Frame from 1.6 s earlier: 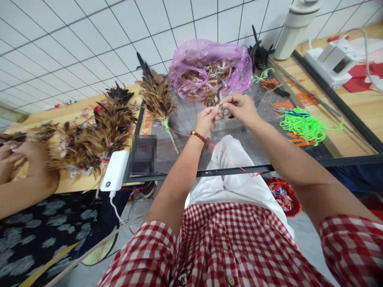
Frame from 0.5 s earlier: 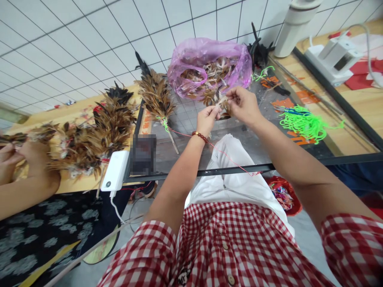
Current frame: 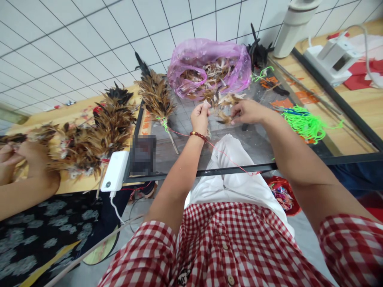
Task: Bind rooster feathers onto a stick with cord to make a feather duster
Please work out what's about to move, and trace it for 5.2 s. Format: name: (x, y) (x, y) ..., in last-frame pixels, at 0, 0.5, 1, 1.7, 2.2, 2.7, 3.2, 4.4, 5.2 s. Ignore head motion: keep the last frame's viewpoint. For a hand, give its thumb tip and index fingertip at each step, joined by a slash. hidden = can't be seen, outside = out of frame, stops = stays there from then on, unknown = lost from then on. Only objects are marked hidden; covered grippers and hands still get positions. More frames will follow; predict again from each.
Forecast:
loose tuft of brown feathers: (226, 119) (231, 132) stops
left hand: (209, 97)/(210, 106) (208, 98)/(209, 106) (210, 99)/(211, 106) (214, 101)/(215, 105) (216, 100)/(217, 109) (223, 103)/(221, 113) (222, 102)/(221, 113) (226, 101)/(226, 112) (228, 105)/(226, 112)
right hand: (230, 122)/(232, 118) (233, 106)/(226, 105) (229, 92)/(230, 98) (209, 106)/(216, 110) (215, 104)/(218, 106) (216, 104)/(221, 106) (223, 99)/(227, 103) (218, 107)/(223, 105) (216, 107)/(225, 109)

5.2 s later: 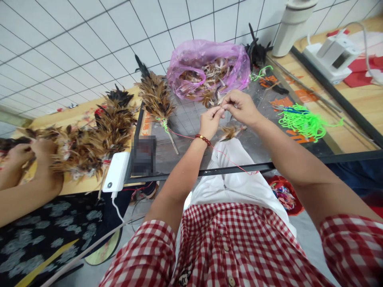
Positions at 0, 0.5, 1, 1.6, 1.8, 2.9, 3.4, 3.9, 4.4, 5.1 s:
left hand: (227, 105)/(225, 112) (213, 98)/(216, 107) (221, 105)/(222, 111) (219, 104)/(220, 111) (216, 103)/(218, 109) (219, 105)/(220, 112) (213, 100)/(216, 110) (216, 99)/(218, 108) (216, 103)/(217, 112) (214, 102)/(216, 109)
right hand: (215, 107)/(224, 109) (239, 104)/(240, 104) (224, 109)/(221, 111) (225, 103)/(226, 104) (220, 113)/(221, 114) (216, 112)/(209, 104) (233, 99)/(234, 98) (236, 105)/(237, 106) (224, 103)/(225, 96) (221, 105)/(224, 110)

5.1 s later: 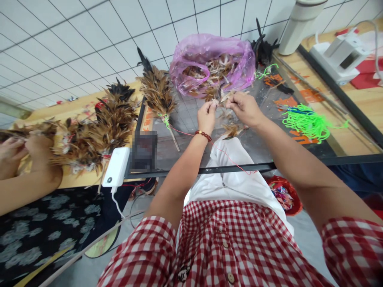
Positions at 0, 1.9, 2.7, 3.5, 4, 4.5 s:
left hand: (217, 99)/(219, 107) (218, 99)/(218, 108) (220, 97)/(220, 108) (211, 97)/(213, 107) (218, 100)/(220, 108) (225, 100)/(224, 111)
right hand: (224, 103)/(227, 107) (228, 108)/(228, 110) (225, 116)/(227, 116) (221, 109)/(226, 103) (223, 104)/(224, 99) (223, 101)/(225, 94)

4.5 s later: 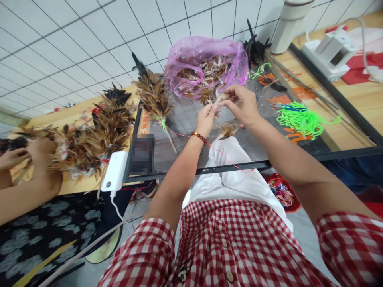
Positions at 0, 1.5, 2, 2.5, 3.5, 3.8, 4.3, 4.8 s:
small bunch of brown and white feathers: (212, 100) (207, 99) (207, 98) (207, 98) (202, 98) (199, 93) (207, 95) (208, 96)
left hand: (220, 101)/(219, 111) (211, 97)/(212, 107) unknown
right hand: (218, 102)/(219, 95) (228, 100)/(229, 99) (235, 113)/(239, 111) (219, 104)/(228, 106) (216, 84)/(220, 95) (216, 120)/(218, 116) (218, 91)/(222, 96) (211, 102)/(215, 96)

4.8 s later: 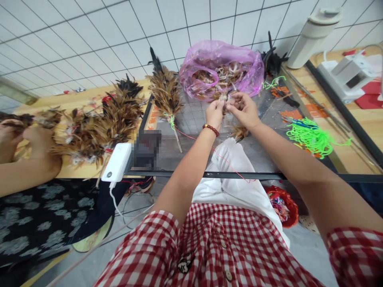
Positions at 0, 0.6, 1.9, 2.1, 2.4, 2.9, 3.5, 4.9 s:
small bunch of brown and white feathers: (221, 100) (224, 102) (221, 100) (226, 100) (227, 101) (222, 100) (230, 103) (229, 104)
left hand: (225, 98)/(226, 104) (228, 99)/(227, 105) (225, 95)/(225, 103) (232, 98)/(230, 106) (232, 94)/(230, 104) (228, 93)/(228, 102) (237, 98)/(234, 110) (233, 95)/(233, 103)
right hand: (224, 106)/(228, 101) (230, 101)/(232, 105) (243, 106)/(242, 105) (237, 108)/(234, 108) (232, 100)/(236, 95) (228, 107)/(236, 109) (234, 101)/(236, 102) (234, 102)/(241, 104)

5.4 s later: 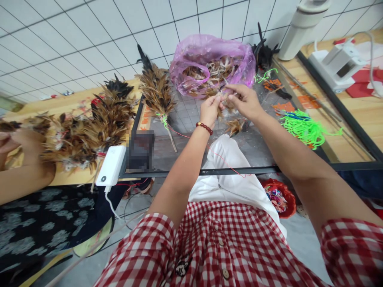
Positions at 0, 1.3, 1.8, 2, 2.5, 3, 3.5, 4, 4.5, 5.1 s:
small bunch of brown and white feathers: (220, 100) (213, 98) (214, 98) (216, 98) (219, 100) (223, 102) (223, 101) (222, 100) (225, 99) (206, 96)
left hand: (222, 89)/(223, 99) (215, 87)/(217, 96) (214, 87)/(217, 96) (220, 89)/(221, 96) (222, 94)/(223, 100) (230, 93)/(227, 102) (229, 90)/(228, 101) (225, 88)/(225, 97) (233, 94)/(230, 104) (204, 83)/(208, 92)
right hand: (223, 96)/(223, 92) (236, 93)/(239, 93) (244, 98)/(239, 97) (236, 95)/(232, 95) (227, 96)/(229, 95) (226, 87)/(233, 93) (225, 95)/(229, 96) (223, 93)/(229, 96) (223, 96)/(226, 94) (228, 106)/(228, 105)

